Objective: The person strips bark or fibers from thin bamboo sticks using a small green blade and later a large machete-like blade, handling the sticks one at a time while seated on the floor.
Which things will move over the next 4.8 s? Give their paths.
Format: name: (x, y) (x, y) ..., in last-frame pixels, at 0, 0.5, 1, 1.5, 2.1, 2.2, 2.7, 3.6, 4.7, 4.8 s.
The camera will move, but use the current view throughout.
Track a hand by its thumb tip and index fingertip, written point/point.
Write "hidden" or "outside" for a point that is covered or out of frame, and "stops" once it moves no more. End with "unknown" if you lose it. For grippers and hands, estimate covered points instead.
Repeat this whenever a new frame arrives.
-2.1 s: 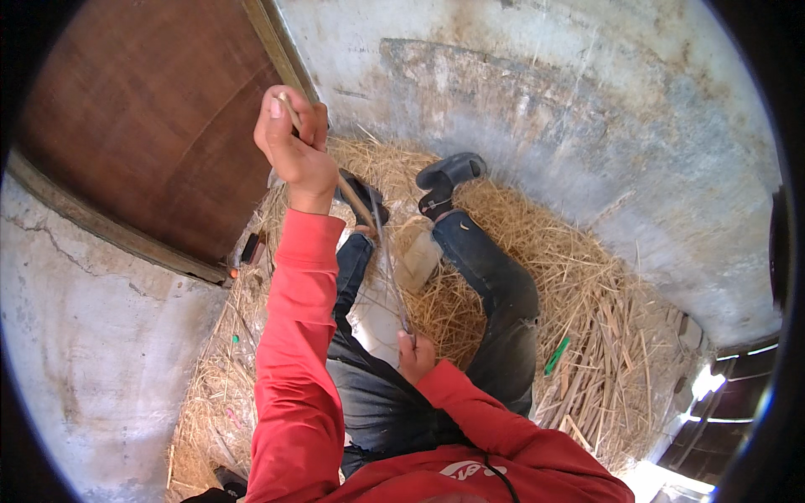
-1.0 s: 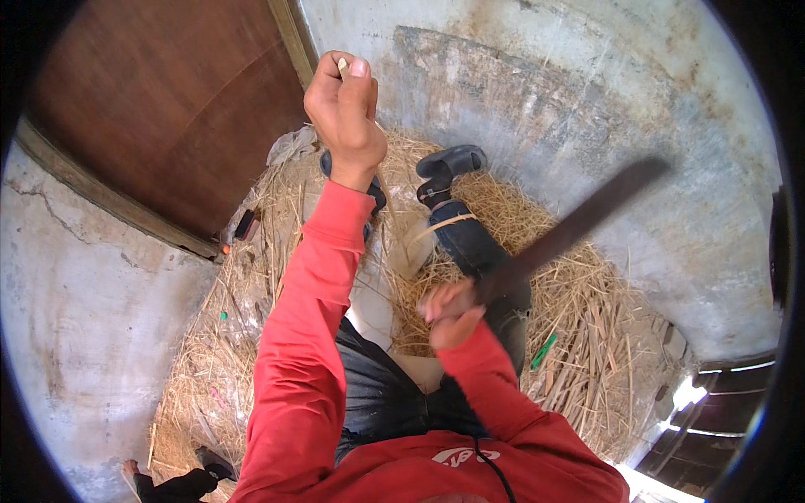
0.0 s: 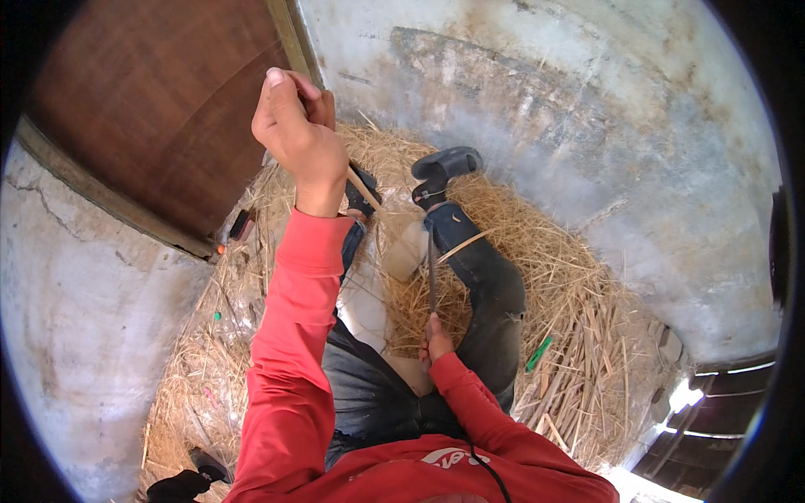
thin bamboo stick: (356, 184) (376, 192) (386, 177) (397, 178) (395, 173) (397, 173) (364, 211) (367, 138) (358, 146) (354, 150)
large dark machete: (431, 279) (412, 285) (426, 290) (440, 284) (419, 296) (419, 293) (412, 287) (425, 299) (419, 295) (419, 287)
left hand: (275, 72)/(314, 96) (313, 62)/(345, 90) (333, 42)/(356, 79) (348, 42)/(373, 74) (339, 47)/(373, 77) (340, 47)/(375, 76) (296, 167)/(343, 164) (370, 137)/(385, 158) (369, 138)/(380, 165) (366, 143)/(377, 169)
right hand: (436, 312)/(426, 333) (418, 305)/(413, 327) (429, 307)/(419, 325) (429, 302)/(420, 318) (429, 317)/(421, 334) (426, 321)/(422, 340) (416, 315)/(416, 336) (424, 314)/(419, 332) stops

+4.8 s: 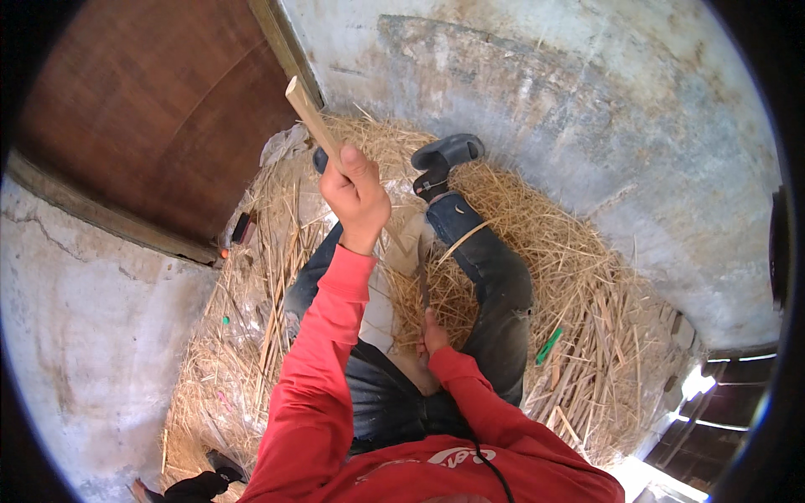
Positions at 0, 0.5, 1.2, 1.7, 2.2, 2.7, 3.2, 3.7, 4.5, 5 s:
thin bamboo stick: (337, 156) (332, 160) (331, 207) (358, 208) (356, 207) (347, 168) (364, 197) (351, 194) (356, 204) (358, 211)
large dark machete: (424, 284) (422, 288) (412, 281) (486, 238) (465, 261) (453, 230) (416, 251) (425, 257) (463, 235) (426, 298)
left hand: (348, 148)/(364, 174) (342, 155)/(359, 178) (262, 165)/(303, 182) (300, 155)/(339, 181) (292, 156)/(332, 180) (310, 125)/(338, 109) (315, 93)/(340, 113) (282, 113)/(306, 131) (293, 101)/(320, 118) (291, 104)/(318, 126)
right hand: (429, 307)/(423, 332) (428, 315)/(425, 338) (418, 306)/(415, 330) (491, 309)/(449, 335) (470, 332)/(444, 356) (472, 297)/(447, 330) (444, 306)/(432, 338) (459, 309)/(437, 348) (479, 308)/(461, 338) (438, 336)/(431, 364)

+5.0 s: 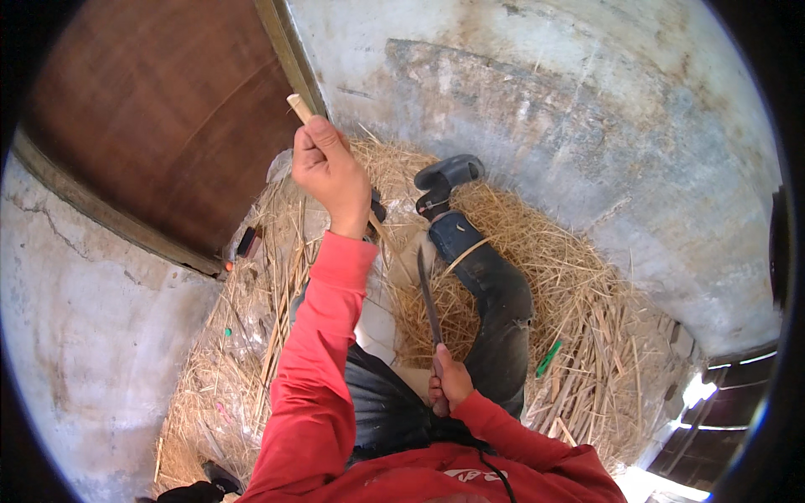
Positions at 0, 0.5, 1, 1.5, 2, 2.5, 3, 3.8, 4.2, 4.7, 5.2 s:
thin bamboo stick: (374, 219) (383, 224) (368, 224) (334, 265) (428, 203) (454, 221) (347, 159) (382, 198) (389, 202) (382, 209) (375, 130)
large dark machete: (430, 308) (428, 305) (395, 279) (467, 261) (640, 160) (549, 98) (510, 182) (434, 260) (423, 282) (549, 169) (512, 215)
left hand: (318, 118)/(340, 141) (324, 119)/(342, 142) (292, 131)/(315, 155) (141, 299)/(167, 287) (283, 266)/(305, 259) (450, 232)/(456, 210) (371, 181)/(374, 172) (347, 98)/(354, 92) (356, 109)/(377, 118) (334, 117)/(354, 131) (383, 130)/(395, 145)
right hand: (441, 345)/(434, 372) (424, 329)/(419, 345) (408, 333)/(408, 347) (439, 306)/(443, 318) (549, 167)/(562, 188) (475, 193)/(492, 209) (469, 281)/(485, 293) (428, 332)/(434, 343) (438, 325)/(434, 351) (547, 254)/(498, 286) (524, 281)/(492, 310)

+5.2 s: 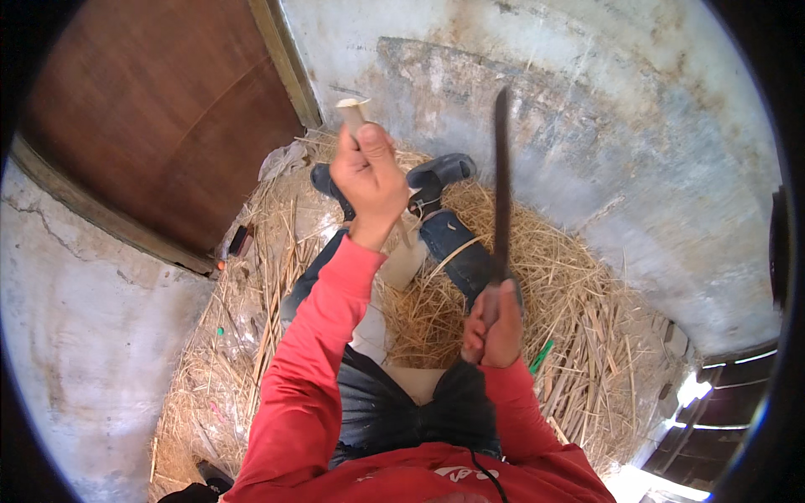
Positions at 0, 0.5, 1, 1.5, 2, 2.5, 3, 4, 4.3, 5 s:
thin bamboo stick: (358, 128) (386, 207) (376, 222) (376, 227) (355, 209) (355, 206) (381, 220) (378, 207) (366, 206) (358, 208)
large dark machete: (502, 214) (446, 265) (411, 308) (568, 259) (429, 224) (428, 295) (422, 301) (507, 206) (426, 286) (435, 255)
left hand: (367, 129)/(380, 144) (343, 124)/(358, 139) (339, 103)/(355, 122) (334, 110)/(349, 127) (284, 124)/(308, 136) (291, 135)/(312, 147) (349, 110)/(359, 128) (336, 93)/(345, 110) (315, 96)/(326, 113) (303, 99)/(313, 113)
right hand: (514, 281)/(482, 310) (461, 298)/(444, 329) (421, 330)/(415, 356) (501, 333)/(454, 325) (431, 296)/(426, 316) (431, 326)/(428, 349) (425, 314)/(422, 330) (468, 281)/(448, 304) (423, 320)/(419, 338) (442, 298)/(431, 323)

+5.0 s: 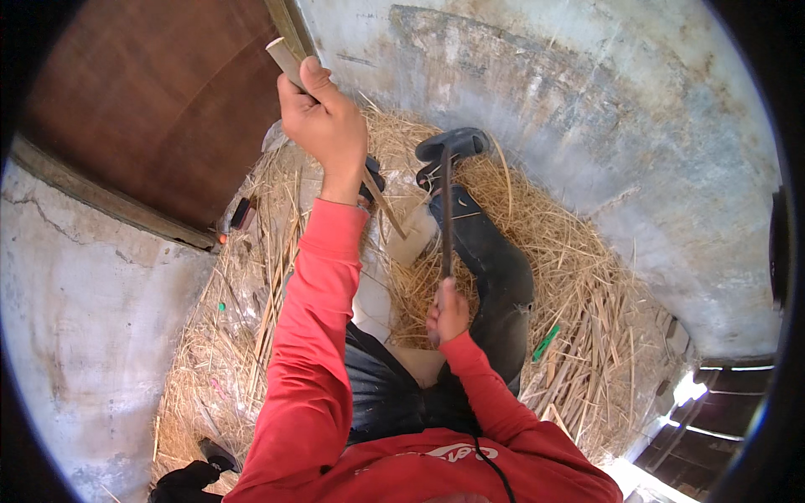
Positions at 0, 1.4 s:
thin bamboo stick: (370, 182) (308, 201)
large dark machete: (447, 233) (422, 266)
left hand: (311, 62)/(322, 78) (188, 149)/(227, 178)
right hand: (453, 278)/(440, 303) (427, 303)/(427, 314)

